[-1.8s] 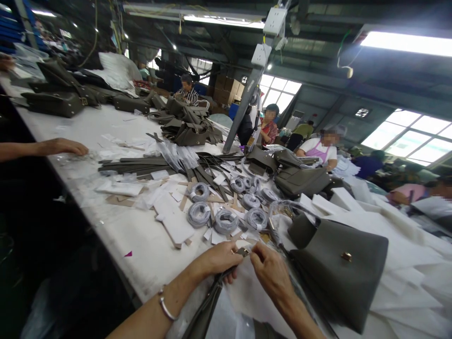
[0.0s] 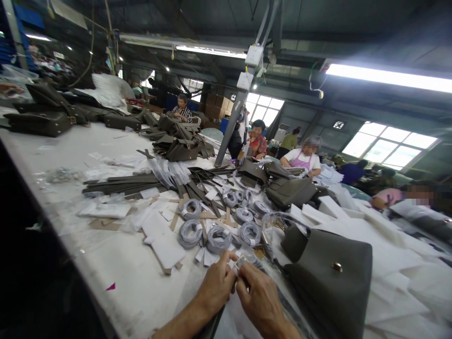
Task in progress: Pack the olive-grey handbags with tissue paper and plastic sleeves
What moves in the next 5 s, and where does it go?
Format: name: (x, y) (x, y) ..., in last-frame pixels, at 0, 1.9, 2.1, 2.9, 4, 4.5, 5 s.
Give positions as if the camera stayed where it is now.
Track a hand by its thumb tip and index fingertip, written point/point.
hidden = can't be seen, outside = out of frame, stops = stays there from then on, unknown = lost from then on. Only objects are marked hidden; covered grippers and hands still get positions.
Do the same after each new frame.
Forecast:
coiled strap in plastic sleeve: (219, 238) (219, 238) (219, 238) (219, 238) (218, 238) (247, 264) (256, 318)
olive-grey handbag's plastic-wrapped handle: (244, 264) hidden (252, 280) (260, 289) (255, 277) (260, 280) (269, 284)

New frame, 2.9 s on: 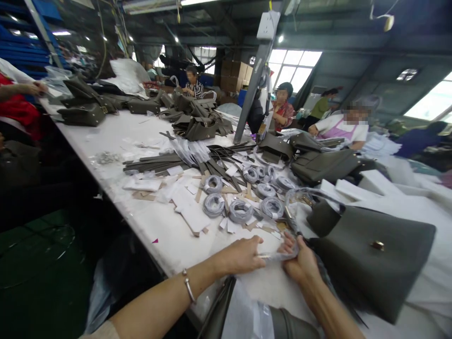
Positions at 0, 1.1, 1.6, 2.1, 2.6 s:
coiled strap in plastic sleeve: (241, 211) (239, 209) (269, 233) (277, 277) (271, 274)
olive-grey handbag's plastic-wrapped handle: (282, 255) (277, 245) (283, 248) (292, 252) (287, 247)
left hand: (265, 267)/(265, 244) (246, 208)/(245, 202) (262, 221)/(260, 214) (273, 252)/(274, 241) (266, 252)/(272, 241)
right hand: (294, 234)/(289, 234) (262, 247)/(257, 242) (268, 244)/(265, 236) (282, 258)/(276, 239) (277, 256)/(272, 248)

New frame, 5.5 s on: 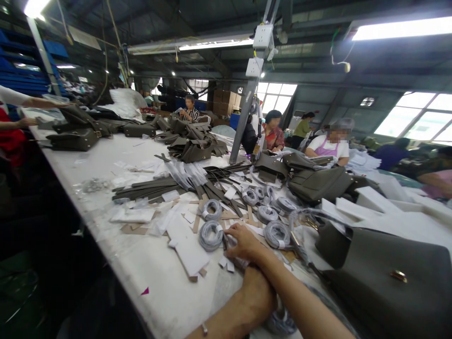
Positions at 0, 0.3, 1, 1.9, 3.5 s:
coiled strap in plastic sleeve: (280, 318) (280, 313) (279, 299) (275, 296) (280, 303)
white paper strip: (230, 241) (229, 235) (282, 264) (288, 291) (271, 263)
right hand: (227, 256)/(221, 234) (227, 237)/(226, 238) (299, 265)/(295, 262) (301, 304)/(302, 309) (285, 284)/(281, 281)

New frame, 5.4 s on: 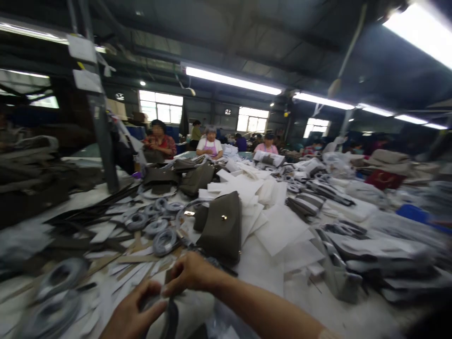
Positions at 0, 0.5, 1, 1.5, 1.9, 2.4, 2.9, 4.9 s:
coiled strap in plastic sleeve: (162, 318) (161, 338) (159, 333) (159, 328) (152, 331) (156, 338) outside (146, 316)
white paper strip: (160, 290) (168, 303) (159, 292) (160, 293) (152, 299) (155, 303) (163, 306) (149, 292)
left hand: (165, 297)/(162, 293) (161, 313)/(165, 301) (163, 304)/(167, 292) (161, 312)/(168, 292) (157, 301)/(160, 293) (160, 312)/(164, 296) (167, 308)/(168, 298) (149, 290)/(144, 286)
right hand: (162, 303)/(168, 292) (174, 291)/(171, 301) (171, 292)/(167, 295) (170, 288)/(165, 291) (162, 308)/(153, 298) (167, 297)/(166, 301) (168, 304)/(165, 301) (363, 280)/(366, 285)

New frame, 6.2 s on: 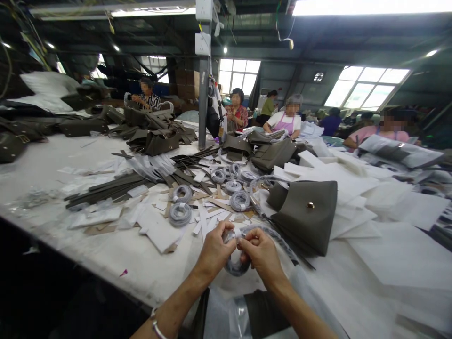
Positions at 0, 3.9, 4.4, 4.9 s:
left hand: (233, 241)/(234, 229) (223, 194)/(219, 190) (223, 199)/(220, 196) (226, 182)/(218, 182)

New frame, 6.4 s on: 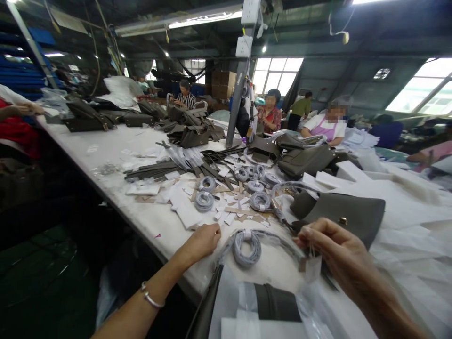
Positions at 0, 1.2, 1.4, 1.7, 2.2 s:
hang tag with string: (311, 267) (235, 270) (235, 271) (230, 263) (224, 260)
left hand: (222, 237)/(223, 240) (221, 245)/(221, 249) (219, 248)/(218, 252) (220, 239)/(218, 247) (222, 236)/(218, 244)
right hand: (301, 228)/(308, 240) (231, 255)/(233, 257) (229, 259)/(231, 250) (237, 284)/(223, 247) (223, 249)/(223, 253)

